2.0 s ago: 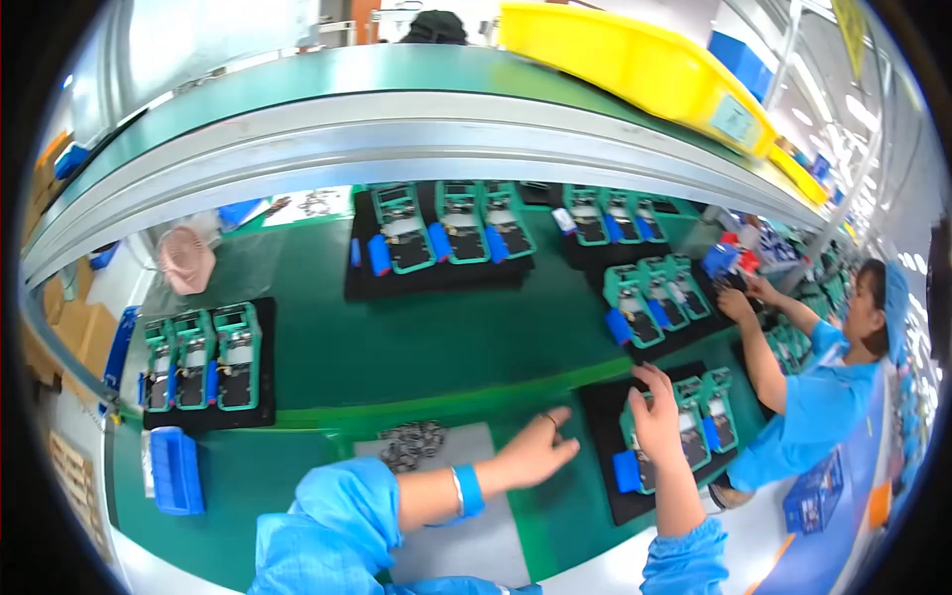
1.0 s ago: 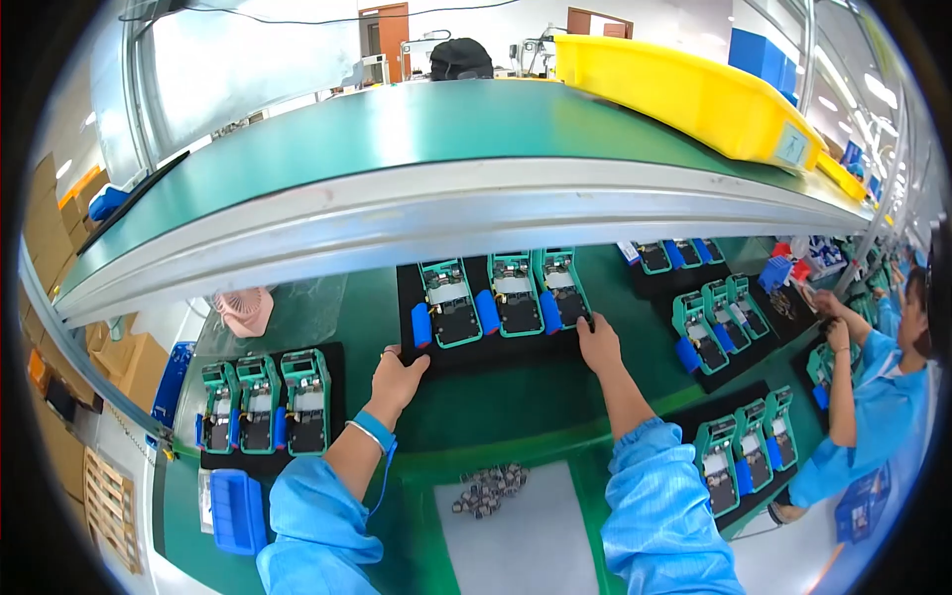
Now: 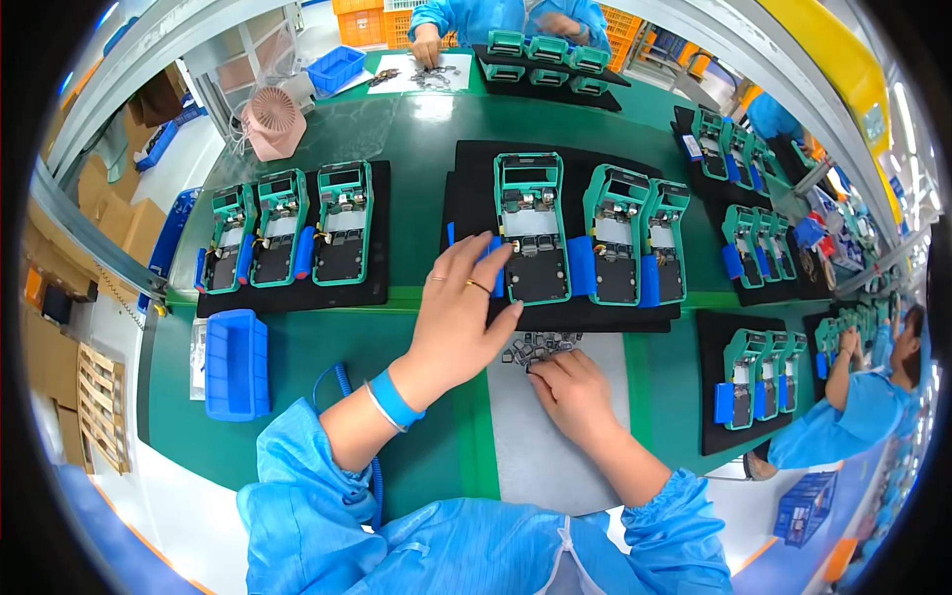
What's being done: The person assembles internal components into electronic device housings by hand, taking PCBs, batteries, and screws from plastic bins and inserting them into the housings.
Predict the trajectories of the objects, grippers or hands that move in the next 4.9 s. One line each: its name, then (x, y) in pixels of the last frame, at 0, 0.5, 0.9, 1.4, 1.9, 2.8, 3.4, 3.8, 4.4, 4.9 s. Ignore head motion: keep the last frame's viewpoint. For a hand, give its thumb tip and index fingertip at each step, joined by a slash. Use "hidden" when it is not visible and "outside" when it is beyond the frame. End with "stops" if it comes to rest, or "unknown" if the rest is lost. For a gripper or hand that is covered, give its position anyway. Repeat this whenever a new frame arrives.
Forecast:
left hand: (510, 307)/(508, 245) (543, 312)/(556, 271) (545, 311)/(562, 273) (549, 309)/(562, 274) (549, 309)/(562, 272) (550, 307)/(565, 273) (549, 308)/(561, 275) (543, 311)/(559, 273) (573, 290)/(588, 244) (602, 302)/(617, 256)
right hand: (535, 379)/(538, 374) (548, 377)/(549, 371) (567, 238)/(565, 233) (565, 242)/(564, 236) (565, 243)/(564, 237) (565, 240)/(565, 234) (560, 229)/(559, 222) (562, 230)/(569, 228) (570, 374)/(560, 360) (578, 387)/(580, 382)

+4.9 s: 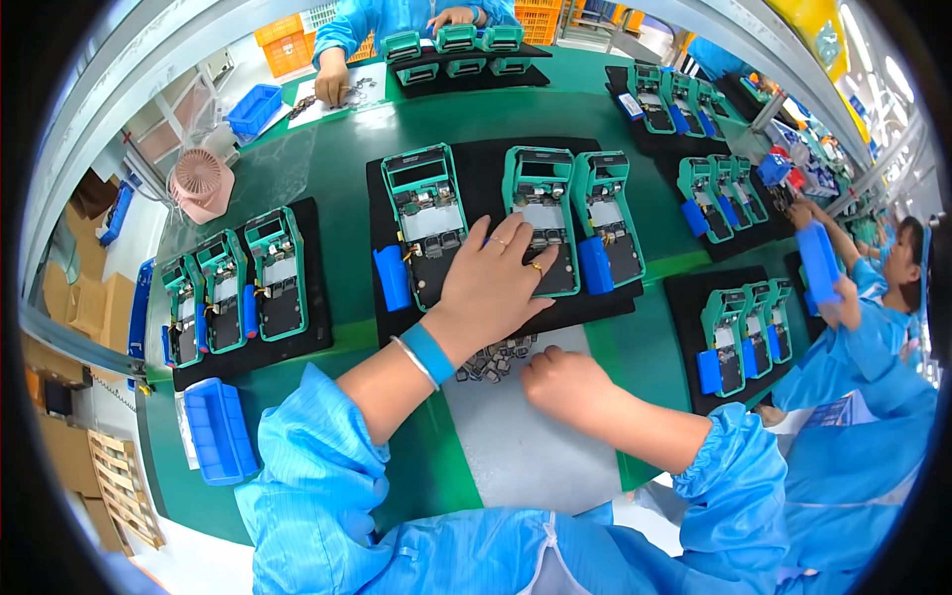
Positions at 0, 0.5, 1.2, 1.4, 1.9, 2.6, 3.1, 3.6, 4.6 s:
left hand: (544, 301)/(550, 248) (539, 301)/(547, 248) (547, 300)/(550, 247) (545, 301)/(548, 249) (543, 296)/(547, 245) (538, 291)/(541, 242) (621, 289)/(636, 236) (596, 287)/(603, 242) (609, 291)/(615, 246)
right hand: (540, 389)/(541, 384) (555, 234)/(557, 231) (560, 220)/(553, 211) (558, 212)/(557, 206) (556, 339)/(556, 331) (577, 367)/(558, 356) (564, 374)/(561, 365) (627, 302)/(629, 302) (614, 212)/(618, 206)

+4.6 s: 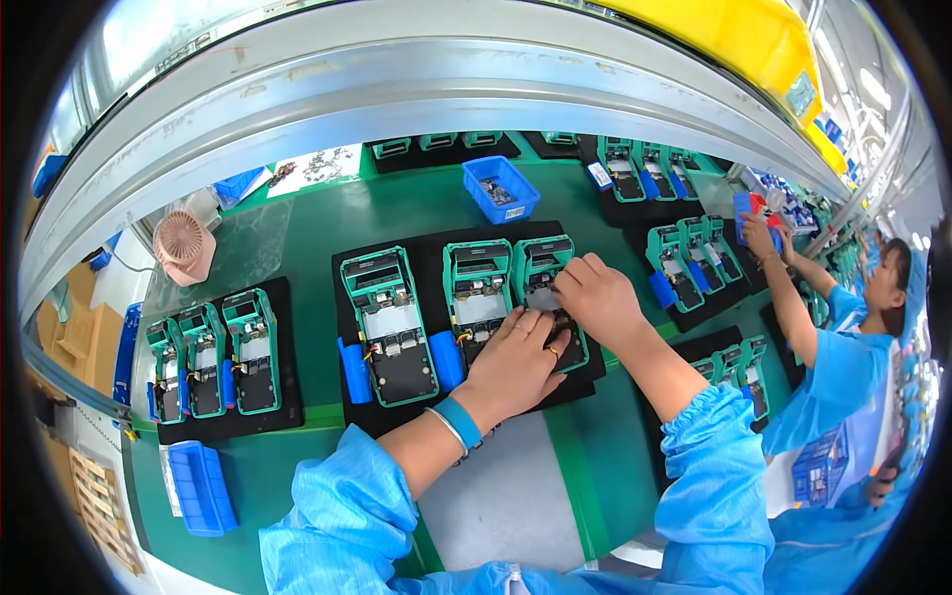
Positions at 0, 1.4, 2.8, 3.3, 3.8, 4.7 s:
black foam tray with three green housings: (464, 320) (488, 314) (686, 281) stops
left hand: (560, 377)/(566, 333) (355, 313)/(346, 321) (578, 292)/(556, 267) (360, 345)/(361, 305) (389, 399)/(378, 355) (387, 394)/(388, 369)
right hand: (567, 298)/(570, 292) (621, 317)/(616, 313) (738, 263)/(741, 252) (478, 448)/(471, 442) (475, 441)/(483, 438) (413, 371)/(412, 367)

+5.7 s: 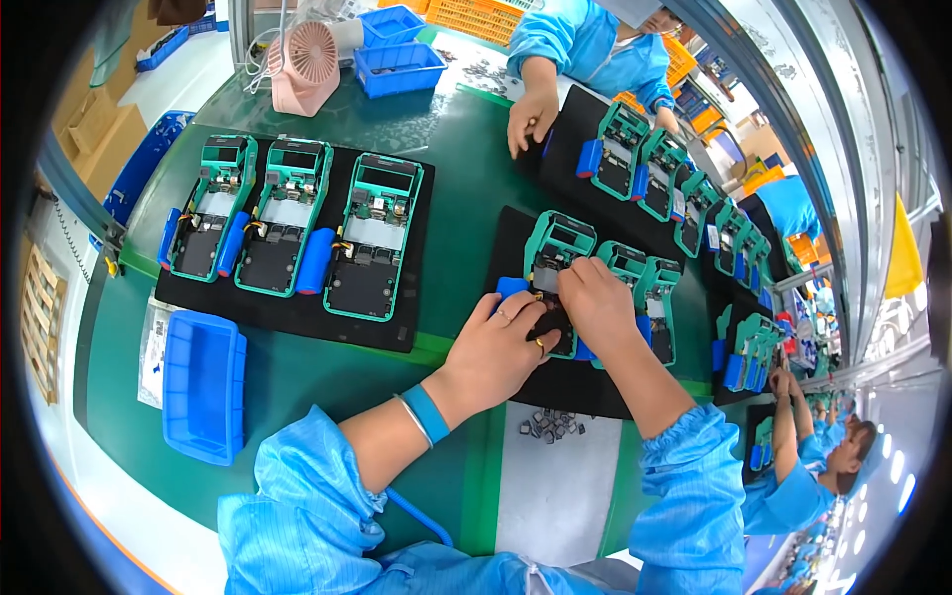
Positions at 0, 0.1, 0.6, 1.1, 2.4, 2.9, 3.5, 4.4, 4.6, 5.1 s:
left hand: (539, 359)/(556, 336) (539, 358)/(556, 335) (541, 357)/(559, 335) (540, 358)/(559, 334) (576, 377)/(599, 347) (582, 376)/(602, 347) (582, 387)/(606, 359) stops

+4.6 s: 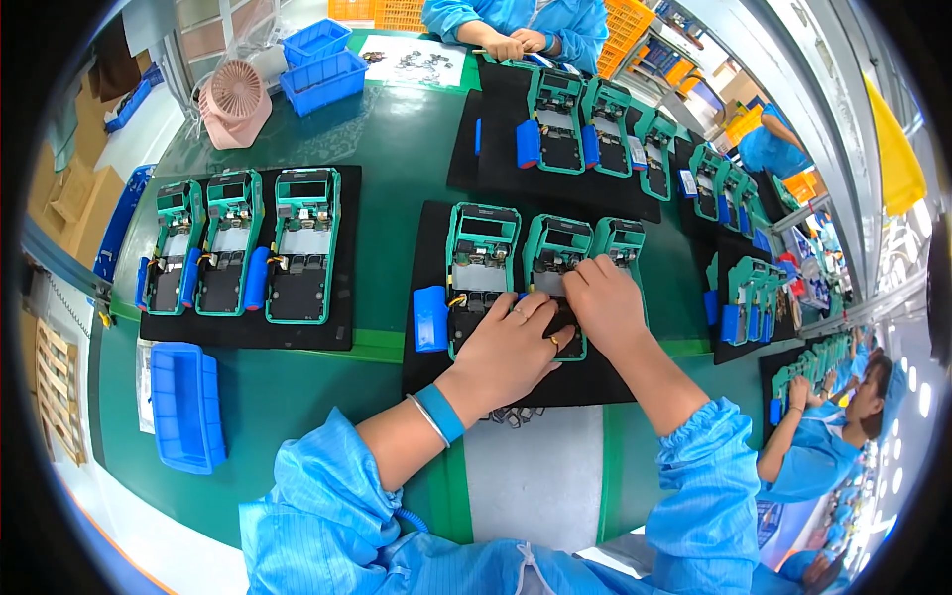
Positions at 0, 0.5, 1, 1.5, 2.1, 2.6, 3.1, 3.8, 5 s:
left hand: (550, 363)/(570, 330) (553, 363)/(570, 331) (552, 365)/(571, 331) (547, 360)/(568, 327) (548, 353)/(565, 322) (546, 353)/(563, 322) (616, 364)/(634, 323) (595, 357)/(620, 340) (596, 359)/(626, 343)
right hand: (576, 296)/(576, 289) (577, 291)/(576, 290) (582, 279)/(580, 271) (541, 427)/(545, 418) (529, 425)/(540, 405) (549, 417)/(555, 415) (561, 448)/(562, 438) (638, 325)/(640, 320) (625, 292)/(626, 283)

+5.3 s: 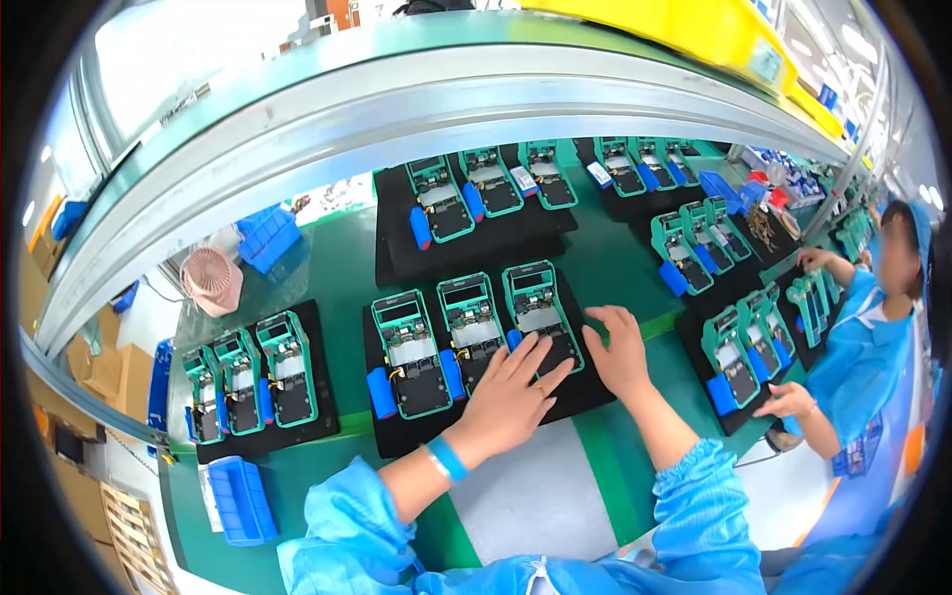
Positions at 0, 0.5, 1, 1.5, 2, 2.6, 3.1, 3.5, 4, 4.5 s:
black foam tray with three green housings: (479, 350) (481, 347) (609, 398) (721, 377) (737, 366) stops
black foam tray with three green housings: (479, 196) (479, 196) (479, 196) (479, 196) (479, 196) (488, 228) (485, 252) (501, 325) stops
left hand: (548, 398)/(565, 359) (350, 376)/(349, 360) (502, 430)/(495, 416) (650, 441)/(648, 418) (485, 336)/(484, 320) (400, 261)/(389, 269) (393, 334)/(386, 345) (400, 418)/(395, 425) (405, 414)/(382, 379) (486, 395)/(473, 356)
right hand: (589, 330)/(591, 311) (599, 365)/(602, 348) (711, 406)/(708, 394) (647, 464)/(671, 430) (671, 398)/(689, 357) (563, 224)/(578, 220) (581, 275)/(595, 272) (622, 348)/(628, 334) (523, 439)/(524, 434) (526, 420)/(524, 416)

